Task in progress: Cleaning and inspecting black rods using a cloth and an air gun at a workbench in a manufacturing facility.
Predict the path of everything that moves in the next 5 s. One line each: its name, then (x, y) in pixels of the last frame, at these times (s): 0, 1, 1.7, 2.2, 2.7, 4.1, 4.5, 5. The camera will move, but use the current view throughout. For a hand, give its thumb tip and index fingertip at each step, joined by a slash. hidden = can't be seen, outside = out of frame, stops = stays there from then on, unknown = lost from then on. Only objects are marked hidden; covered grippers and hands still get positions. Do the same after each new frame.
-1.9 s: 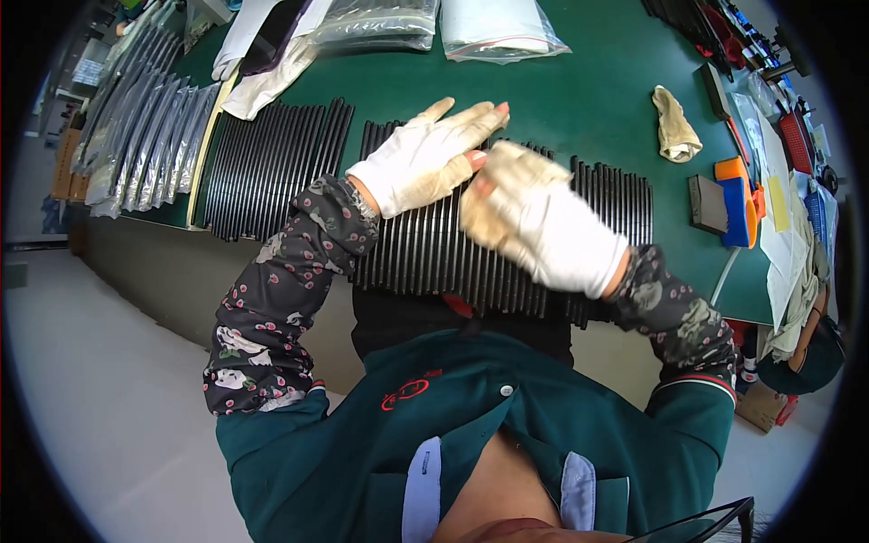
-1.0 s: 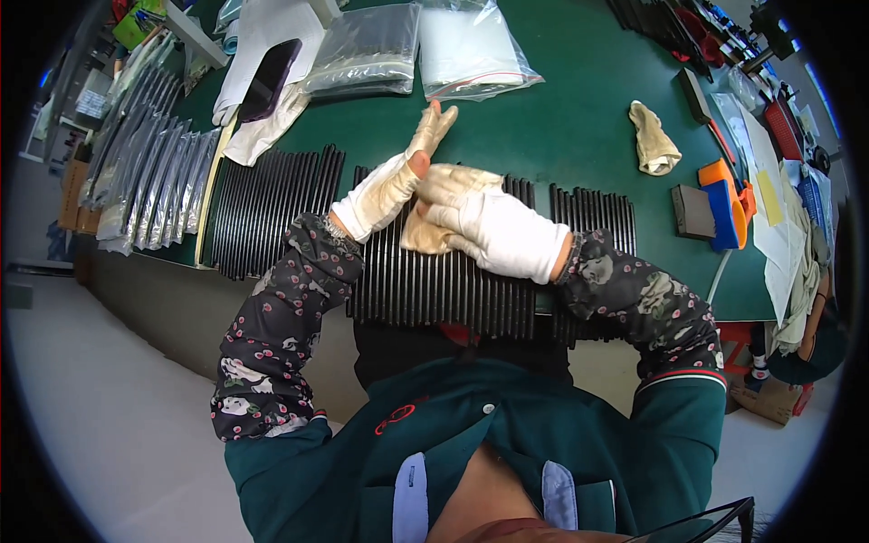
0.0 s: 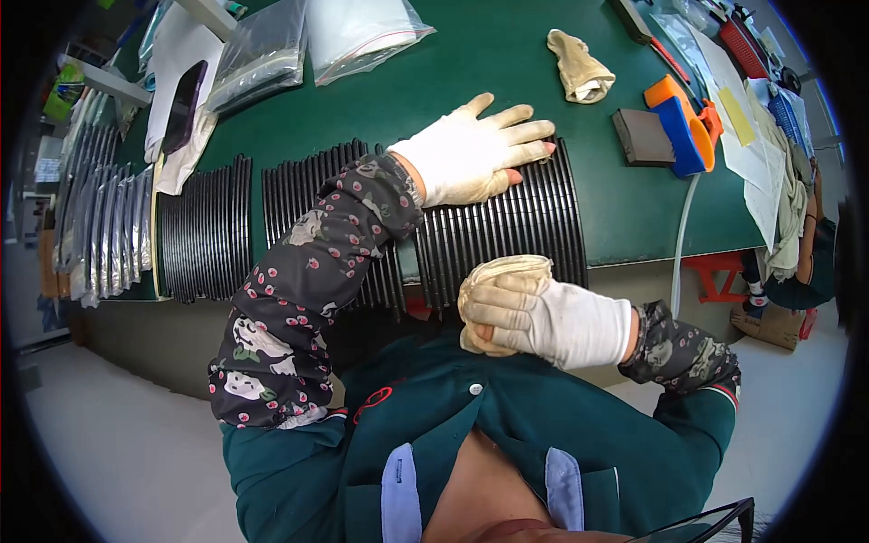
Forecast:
stained beige wiping cloth: (497, 296) (562, 274) (541, 293) (578, 341) (587, 274) (517, 214) (512, 240) (631, 169)
smaller batch of black rods: (498, 228) (493, 241) (511, 235) (516, 233) (521, 227) (514, 235) (515, 237) (519, 196)
left hand: (509, 178)/(547, 145) (524, 217)/(561, 178) (560, 231)/(576, 149) (555, 218)/(577, 166) (556, 181)/(588, 152) (574, 169)/(583, 142) (563, 176)/(586, 139) (535, 359)/(585, 291)
right hand: (505, 347)/(472, 330) (567, 304)/(552, 274) (534, 342)/(526, 281) (575, 356)/(585, 334) (575, 310)/(577, 276) (515, 260)/(507, 194) (508, 277)/(492, 212) (619, 197)/(637, 163)

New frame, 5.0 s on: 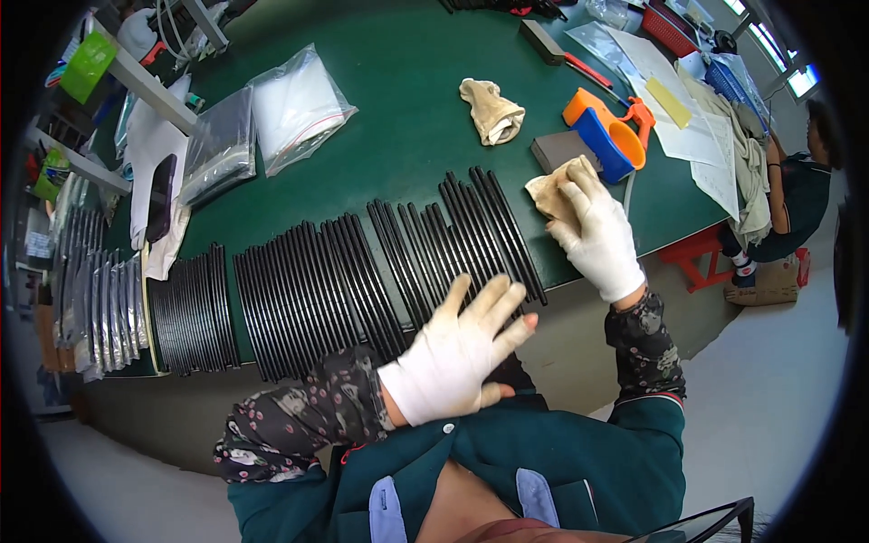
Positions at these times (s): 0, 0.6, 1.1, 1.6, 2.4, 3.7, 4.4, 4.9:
orange air blow gun: (639, 115) (639, 115) (641, 105) (728, 200) (617, 316) (618, 288) (608, 314) (600, 329)
smaller batch of black rods: (458, 246) (454, 233) (455, 239) (446, 242) (469, 304) (462, 263) stops
left hand: (501, 391)/(532, 319) (472, 335)/(491, 277) (466, 358)/(486, 298) (527, 344)/(549, 281) (541, 228)/(536, 197) (466, 153)/(494, 175) (474, 169)/(498, 184) (477, 177)/(499, 182)
right hand: (554, 221)/(562, 183) (640, 144)/(648, 144) (634, 125)/(633, 131) (720, 224)/(688, 184) (594, 363)/(567, 315) (612, 338)/(612, 321) (609, 360)/(607, 338) (600, 377)/(601, 357)

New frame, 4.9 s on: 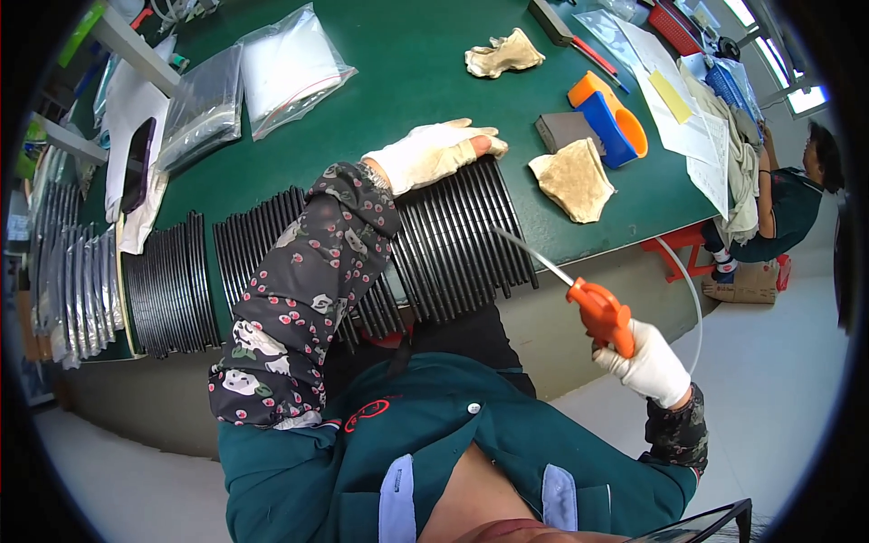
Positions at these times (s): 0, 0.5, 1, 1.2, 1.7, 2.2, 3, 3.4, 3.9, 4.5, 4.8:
orange air blow gun: (600, 312) (584, 333) (581, 327) (580, 323) (577, 275) (552, 308) (545, 313) (527, 315) (507, 305) (535, 299) (534, 296)
larger batch of black rods: (295, 267) (295, 267) (295, 267) (295, 267) (295, 267) (295, 267) (309, 275) (320, 278) stops
left hand: (480, 148)/(499, 155) (483, 150)/(500, 153) (480, 151)/(496, 152) (482, 150)/(499, 153) (481, 144)/(500, 154) (482, 146)/(503, 157) (361, 145)/(398, 141) (392, 174)/(419, 153) (387, 164)/(426, 157) (393, 175)/(423, 163) unknown
right hand: (593, 359)/(594, 339) (584, 378)/(583, 355) (582, 368)/(584, 349) (579, 366)/(580, 343) (568, 330)/(568, 301) (555, 348)/(553, 322) (545, 364)/(545, 341) (533, 355)/(534, 334) (511, 351)/(511, 319) (536, 344)/(533, 311) (534, 345)/(531, 318)

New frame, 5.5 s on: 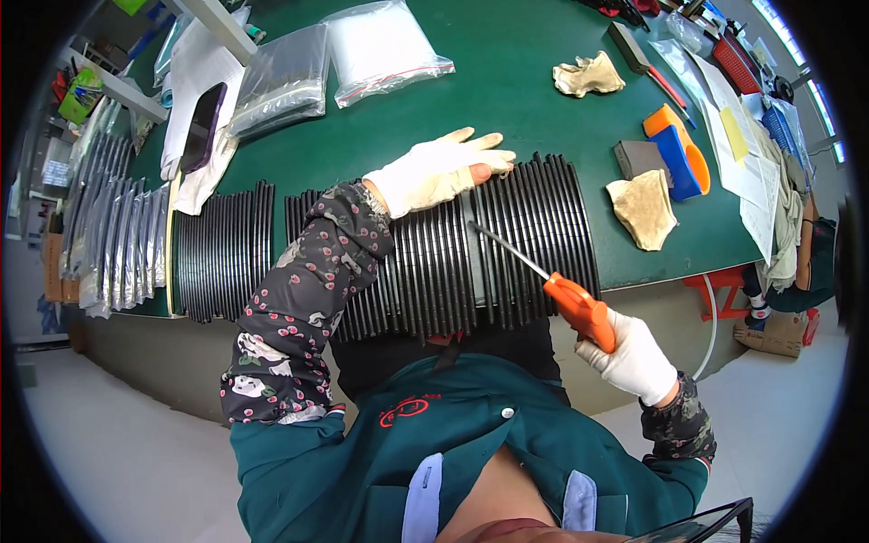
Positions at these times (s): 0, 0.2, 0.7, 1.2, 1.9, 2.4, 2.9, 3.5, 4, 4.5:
orange air blow gun: (578, 308) (577, 310) (573, 318) (570, 313) (571, 339) (548, 312) (543, 276) (535, 304) (486, 317) (482, 284)
right hand: (577, 352)/(578, 325) (576, 352)/(576, 326) (571, 360)/(570, 331) (566, 362)/(569, 334) (569, 386)/(572, 363) (548, 360)/(551, 330) (545, 326)/(554, 300) (541, 352)/(545, 320) (506, 358)/(502, 321) (492, 332)/(496, 298)

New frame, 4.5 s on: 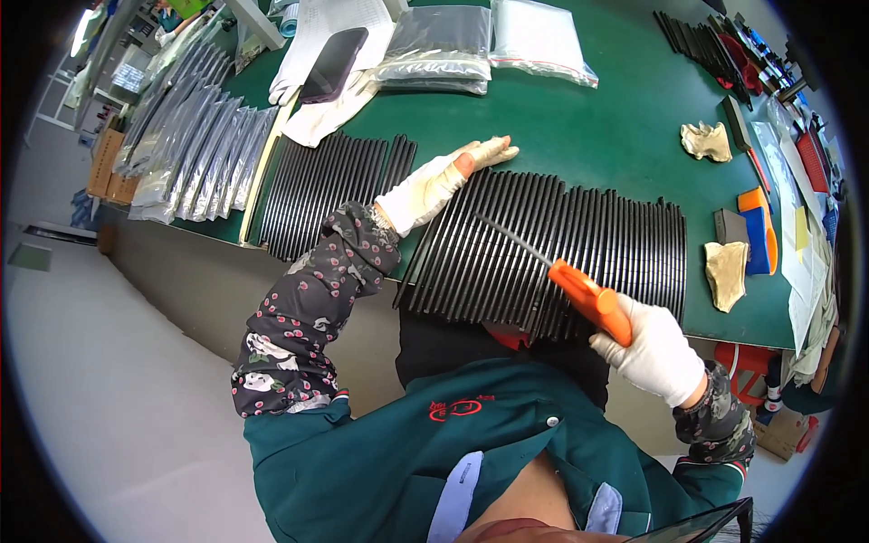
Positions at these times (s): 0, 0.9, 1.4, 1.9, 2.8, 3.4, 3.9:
orange air blow gun: (591, 300) (591, 293) (601, 310) (593, 333) (567, 357) (535, 363) (576, 365)
left hand: (472, 161)/(504, 141) (475, 173)/(511, 146) (478, 178)/(512, 149) (487, 185)/(517, 160) (503, 220)/(527, 177) unknown
right hand: (589, 347)/(598, 316) (595, 338)/(604, 312) (601, 356)/(606, 326) (597, 378)/(602, 347) (572, 404)/(576, 375) (547, 402)/(549, 374) (578, 409)/(585, 384)

